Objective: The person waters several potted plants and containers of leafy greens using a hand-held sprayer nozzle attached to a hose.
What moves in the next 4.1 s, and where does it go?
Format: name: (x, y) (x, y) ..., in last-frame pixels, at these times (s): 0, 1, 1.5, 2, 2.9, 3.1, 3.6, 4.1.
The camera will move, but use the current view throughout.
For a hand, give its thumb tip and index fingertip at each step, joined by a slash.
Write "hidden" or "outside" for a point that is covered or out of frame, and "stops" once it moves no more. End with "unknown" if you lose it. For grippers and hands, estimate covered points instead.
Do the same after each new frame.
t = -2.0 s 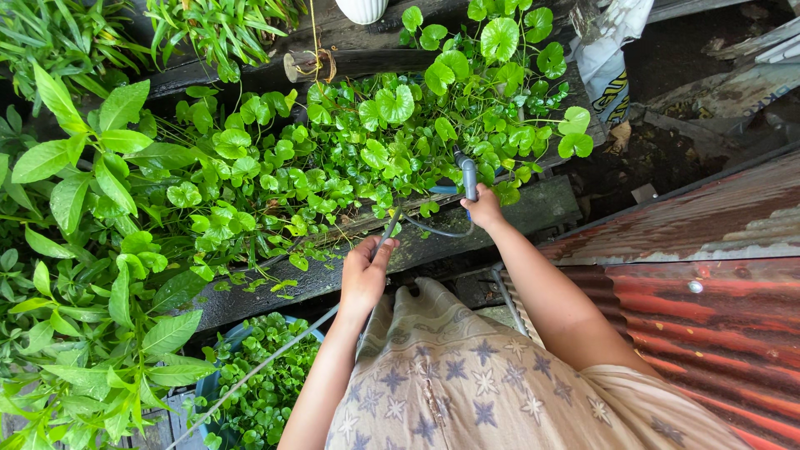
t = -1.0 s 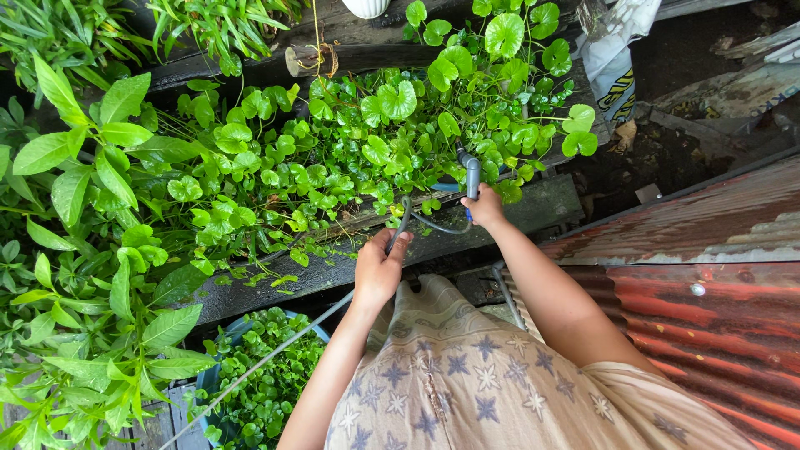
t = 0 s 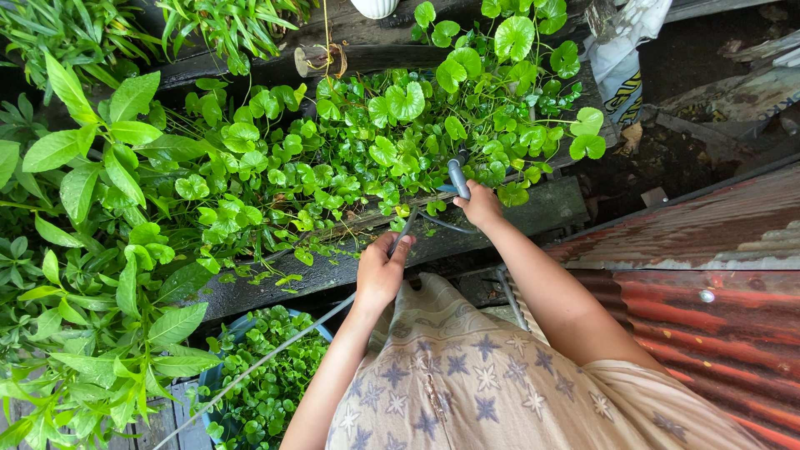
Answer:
grey sprayer nozzle: (458, 177) (454, 181) (454, 181) (469, 175) (477, 167) (479, 164) (488, 157) (488, 159)
right hand: (454, 201)/(467, 191) (453, 205)/(464, 192) (453, 206)/(464, 193) (457, 199)/(467, 194) (463, 189)/(473, 188) (465, 183)/(474, 185) (471, 174)/(474, 178) (472, 175)/(475, 179)

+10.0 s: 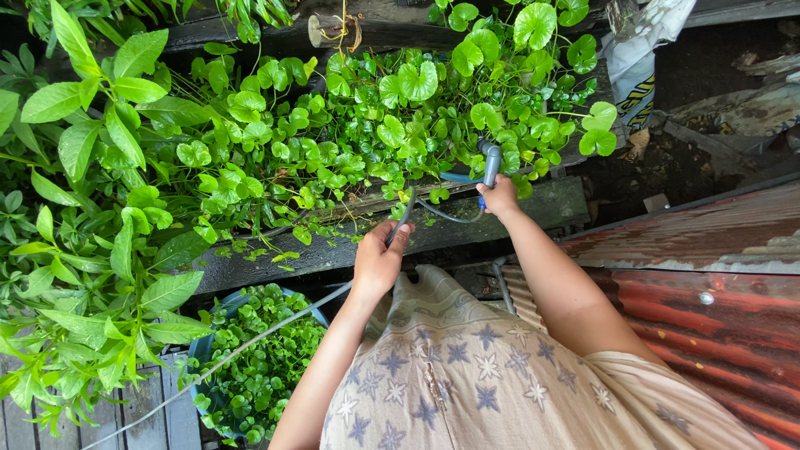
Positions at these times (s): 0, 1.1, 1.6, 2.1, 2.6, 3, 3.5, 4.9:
grey sprayer nozzle: (491, 165) (492, 166) (494, 165) (503, 152) (506, 155) stops
right hand: (477, 185)/(485, 185) (478, 188)/(485, 186) (479, 186)/(485, 185) (487, 172)/(492, 175) (488, 176)/(491, 178) stops

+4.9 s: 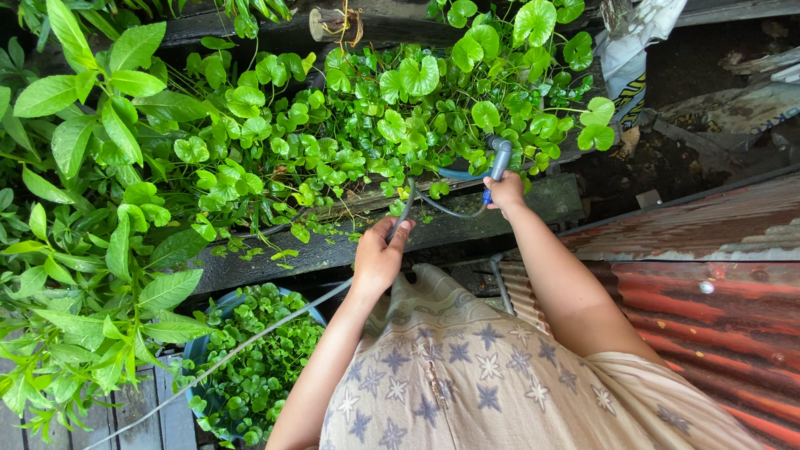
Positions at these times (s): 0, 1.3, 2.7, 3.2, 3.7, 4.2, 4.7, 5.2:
grey sprayer nozzle: (501, 157) (493, 150) (493, 151) (493, 153) (495, 156) (489, 153) (489, 150) (485, 160)
thin grey hose: (392, 231) (389, 233) (380, 230) (376, 231) (372, 231) (376, 228) (388, 215) (395, 210)
left hand: (406, 223)/(411, 226) (404, 226)/(408, 227) (394, 225)/(399, 227) (391, 224)/(396, 227) (387, 225)/(392, 227) (390, 222)/(395, 224) (402, 208)/(407, 211) (408, 203)/(412, 207)

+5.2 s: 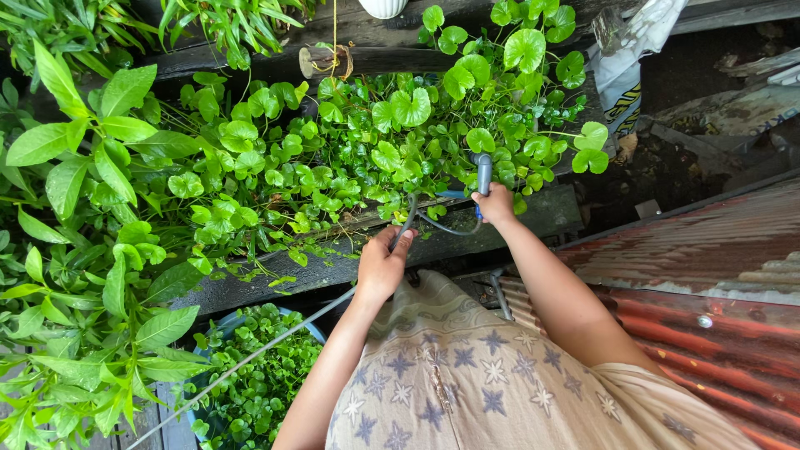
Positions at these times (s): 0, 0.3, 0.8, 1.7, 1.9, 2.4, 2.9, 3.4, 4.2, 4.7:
grey sprayer nozzle: (484, 175) (485, 177) (490, 178) (490, 178) (490, 179) (489, 160) (530, 127) (502, 161) (467, 176) (434, 145)
thin grey hose: (396, 240) (396, 240) (394, 240) (392, 242) (392, 242) (385, 244) (364, 255) (361, 286) (319, 328) (299, 307)
left hand: (409, 233)/(413, 235) (409, 232)/(413, 234) (408, 232)/(411, 234) (406, 235)/(408, 236) (405, 235)/(408, 236) (398, 236)/(402, 238) (377, 247)/(384, 246) (375, 278)/(383, 274) (329, 321)/(343, 310) (310, 300)/(323, 290)
right hand: (473, 194)/(480, 194) (472, 196)/(480, 198) (472, 197)/(481, 200) (474, 197)/(481, 199) (473, 197)/(480, 199) (477, 182)/(483, 183) (520, 165)/(528, 160) (511, 202)/(514, 197) (490, 210)/(487, 215) (453, 173)/(458, 183)

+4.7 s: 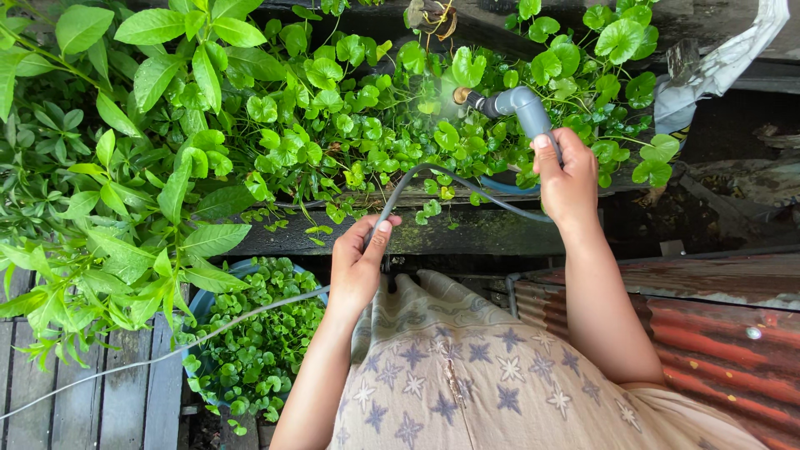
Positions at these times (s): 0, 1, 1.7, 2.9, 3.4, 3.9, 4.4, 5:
grey sprayer nozzle: (525, 109) (488, 109) (468, 106) (481, 118) (482, 123) (460, 138) (427, 156) (478, 126)
left hand: (387, 223)/(396, 221) (394, 208)/(400, 211) (387, 210)/(392, 211) (388, 217)/(393, 217) stops
right hand: (539, 136)/(536, 150) (492, 120)/(498, 134) (472, 116)/(479, 129) (485, 131)/(490, 146) (485, 136)/(489, 154) (464, 155)/(466, 163) (432, 175)/(442, 168) (476, 145)/(479, 150)

